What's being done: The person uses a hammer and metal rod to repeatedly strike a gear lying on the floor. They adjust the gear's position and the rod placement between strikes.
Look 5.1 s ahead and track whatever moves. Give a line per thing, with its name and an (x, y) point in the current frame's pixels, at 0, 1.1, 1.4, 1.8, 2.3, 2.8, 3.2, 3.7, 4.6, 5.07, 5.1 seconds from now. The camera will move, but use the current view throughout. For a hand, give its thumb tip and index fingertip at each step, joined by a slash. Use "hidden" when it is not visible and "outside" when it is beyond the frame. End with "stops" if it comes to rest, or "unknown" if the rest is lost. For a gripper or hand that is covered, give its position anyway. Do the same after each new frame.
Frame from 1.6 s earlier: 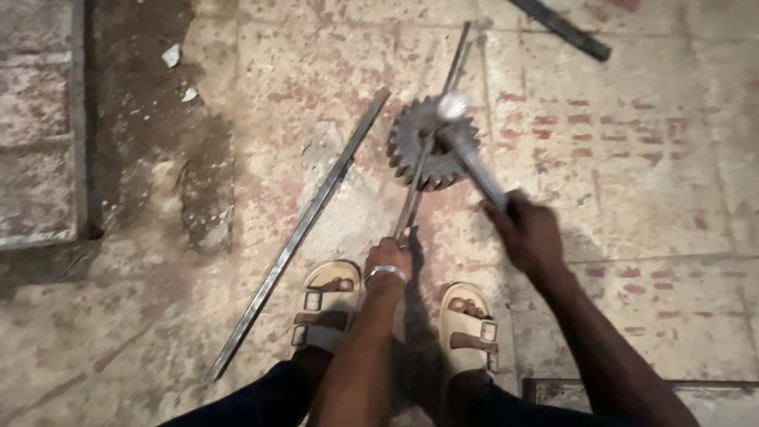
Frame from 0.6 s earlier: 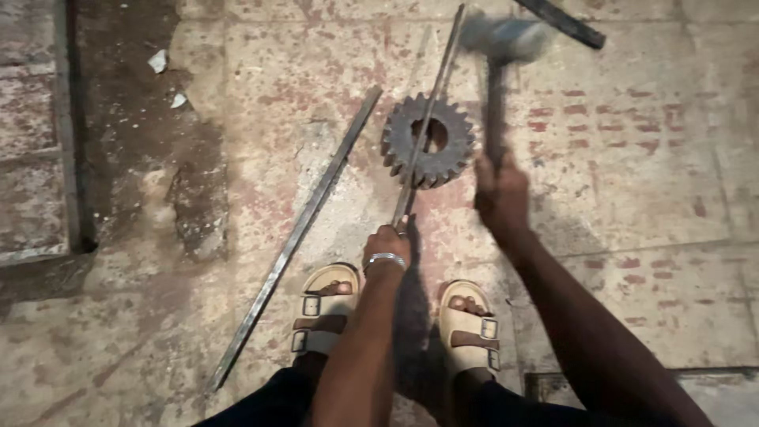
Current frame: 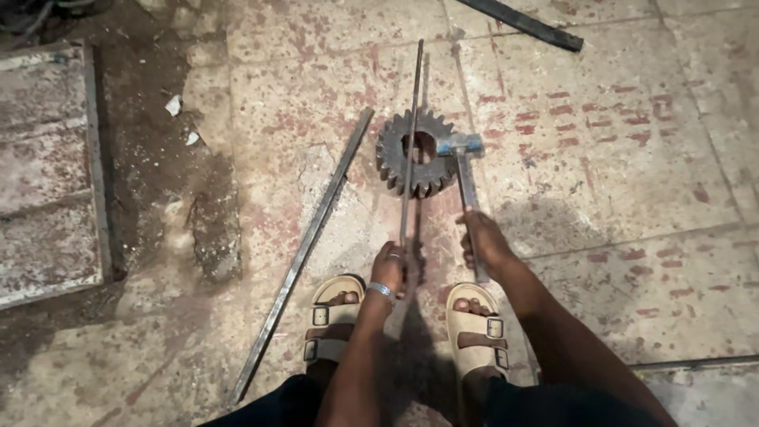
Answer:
hammer with metal handle: (467, 190) (479, 258) (481, 259) (481, 259) (479, 260) (479, 263) (479, 263) (464, 179) (481, 132) (456, 153) (460, 145)
thin metal rod: (412, 148) (454, 101) (451, 96) (453, 95) (454, 99) (452, 97) (450, 100) (430, 142) (421, 175) (415, 182) (413, 182)
left hand: (399, 244)/(405, 243) (452, 100)/(476, 118) (441, 96)/(470, 113) (446, 92)/(469, 111) (457, 86)/(470, 117) (445, 90)/(463, 114) (448, 94)/(464, 113) (436, 208)/(451, 215) (413, 283)/(412, 287) (406, 293)/(405, 296) (405, 294)/(404, 297)
right hand: (470, 209)/(459, 223) (460, 207)/(454, 213) (467, 201)/(454, 212) (468, 200)/(454, 207) (468, 200)/(456, 212) (469, 201)/(459, 216) (469, 201)/(461, 219) (468, 198)/(464, 225) (475, 183)/(483, 198) (464, 192)/(481, 201) (467, 185)/(483, 195)

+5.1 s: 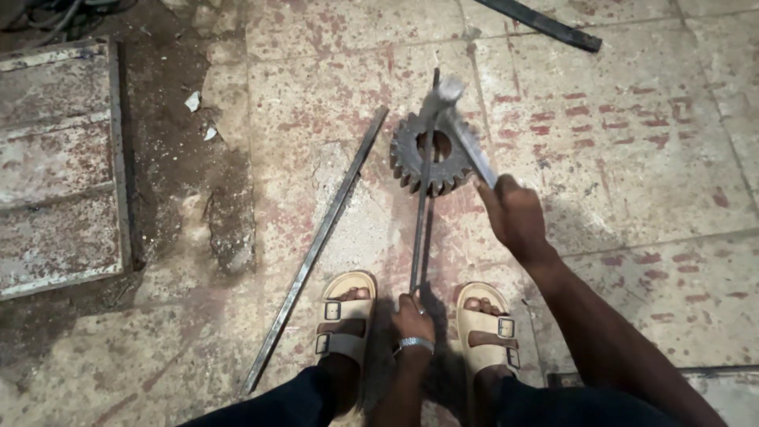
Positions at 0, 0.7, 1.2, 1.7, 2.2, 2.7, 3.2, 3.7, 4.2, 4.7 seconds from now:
hammer with metal handle: (472, 146) (486, 148) (481, 172) (472, 170) (492, 131) (480, 192) (471, 182) (479, 209) (449, 140) (478, 265)
thin metal rod: (425, 184) (423, 195) (428, 204) (424, 214) (425, 222) (429, 195) (426, 164) (448, 108) (450, 112) (451, 87)
left hand: (416, 295)/(415, 298) (414, 312)/(408, 314) (413, 326)/(407, 326) (411, 335)/(404, 339) (410, 343)/(404, 341) (426, 311)/(424, 311) (431, 249)/(445, 261) (445, 117)/(481, 121) (450, 122)/(484, 125) (447, 88)/(483, 88)
right hand: (479, 186)/(495, 196) (493, 187)/(510, 206) (488, 201)/(508, 212) (473, 199)/(489, 203) (489, 178)/(497, 185) (486, 204)/(466, 225) (474, 197)/(471, 223) (471, 202)/(468, 227) (467, 224)/(465, 234) (474, 215)/(463, 239)

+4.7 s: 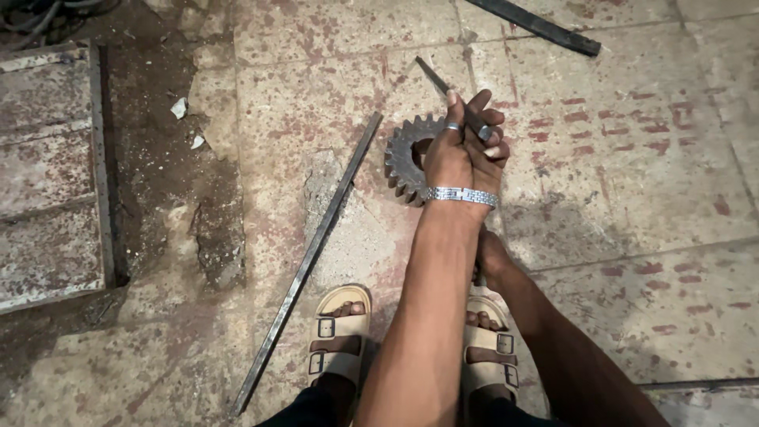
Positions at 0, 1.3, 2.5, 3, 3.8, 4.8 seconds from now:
hammer with metal handle: (479, 275) (474, 169) (477, 182) (477, 188) (442, 146) (439, 146)
thin metal rod: (452, 96) (429, 119) (431, 142) (435, 173) (460, 106) (462, 97)
left hand: (447, 98)/(486, 97) (417, 221)/(419, 228) (416, 243)/(426, 258) (427, 242)/(442, 248) (466, 117)/(494, 125) (466, 108)/(501, 105)
right hand: (475, 223)/(464, 249) (475, 210)/(487, 222) (490, 208)/(474, 235) (486, 209)/(480, 244) (472, 233)/(470, 248) (473, 230)/(466, 237)

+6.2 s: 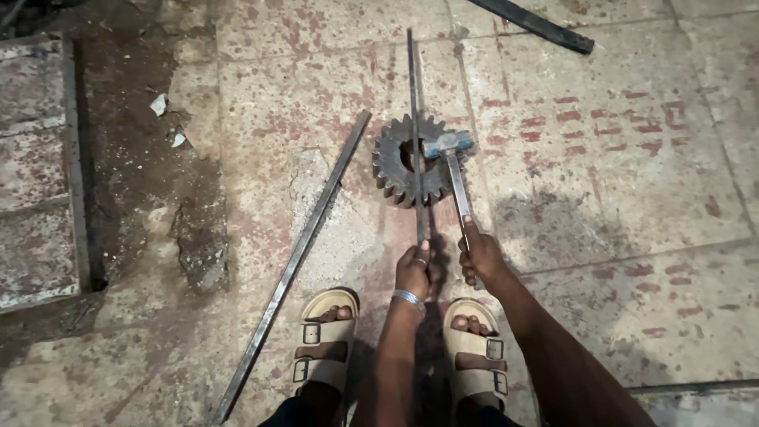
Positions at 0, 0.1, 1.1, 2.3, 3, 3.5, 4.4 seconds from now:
hammer with metal handle: (459, 192) (464, 192) (463, 190) (460, 197) (469, 180) (457, 187) (458, 198)
thin metal rod: (416, 145) (420, 149) (427, 190) (421, 212) (417, 220) (412, 221) (409, 213)
left hand: (424, 245)/(436, 254) (423, 247)/(433, 258) (425, 299)/(429, 305) (415, 323)/(415, 332) (408, 336)/(403, 341) (404, 336)/(399, 348) (404, 330)/(403, 332)
right hand: (471, 220)/(466, 251) (471, 222)/(468, 252) (476, 235)/(490, 251) (479, 234)/(494, 249) (477, 220)/(490, 239) (464, 224)/(478, 238) (475, 220)/(462, 243)

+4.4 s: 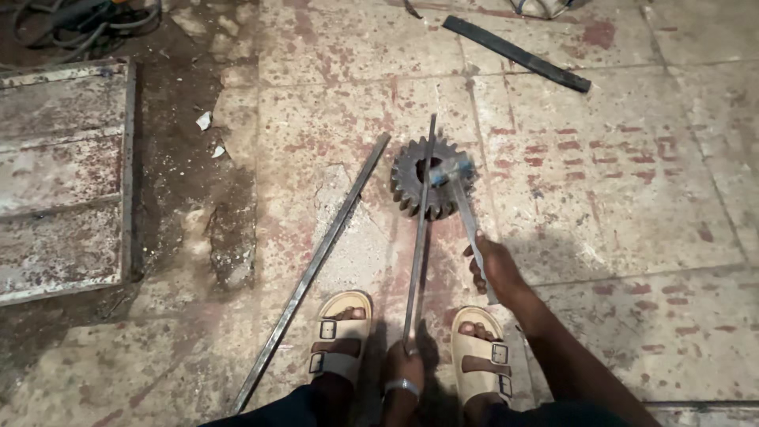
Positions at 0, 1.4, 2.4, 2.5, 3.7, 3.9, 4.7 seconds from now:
hammer with metal handle: (467, 216) (476, 219) (476, 216) (475, 215) (474, 205) (492, 177) (491, 171)
thin metal rod: (421, 231) (452, 120) (450, 126) (449, 124) (437, 211) (435, 220) (431, 242)
left hand: (411, 342)/(411, 346) (450, 146)/(473, 143) (457, 146)/(465, 151) (458, 151)/(465, 154) (424, 320)/(429, 328) (426, 330)/(433, 334) (419, 359)/(426, 365)
right hand: (482, 236)/(470, 258) (486, 226)/(474, 256) (483, 228)/(472, 259) (483, 228)/(471, 258) (476, 231)/(474, 254) (489, 217)/(488, 242) (490, 223)/(492, 236)

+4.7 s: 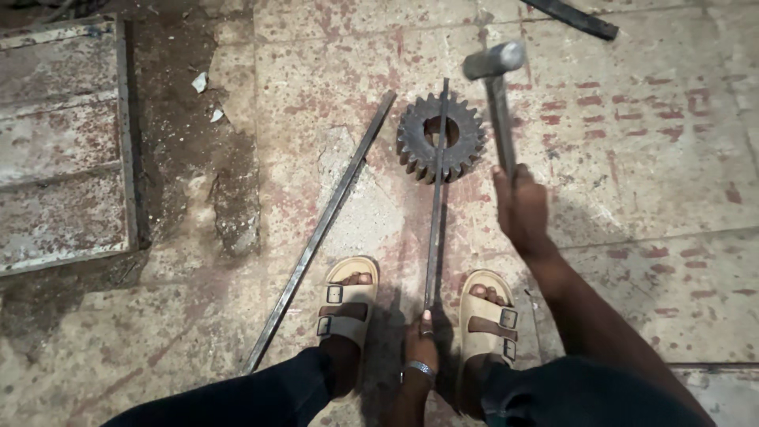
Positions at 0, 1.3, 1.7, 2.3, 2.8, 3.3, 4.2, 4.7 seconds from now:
hammer with metal handle: (502, 119) (481, 123) (499, 95) (463, 179) (494, 178) (489, 203) (493, 154) (489, 178)
thin metal rod: (438, 199) (436, 217) (440, 212) (444, 200) (448, 157) (469, 86) (464, 96) (442, 124)
left hand: (425, 314)/(432, 320) (419, 328)/(422, 328) (421, 327)/(425, 335) (427, 308)/(432, 315) (441, 222)/(460, 237) (479, 96)/(503, 109) (485, 132)/(486, 139) (431, 222)/(441, 244)
right hand: (499, 175)/(501, 188) (476, 165)/(489, 169) (491, 148)/(503, 164) (468, 211)/(465, 229) (497, 197)/(488, 228) (498, 205)/(485, 233) (494, 218)/(481, 232) (492, 202)/(484, 231)

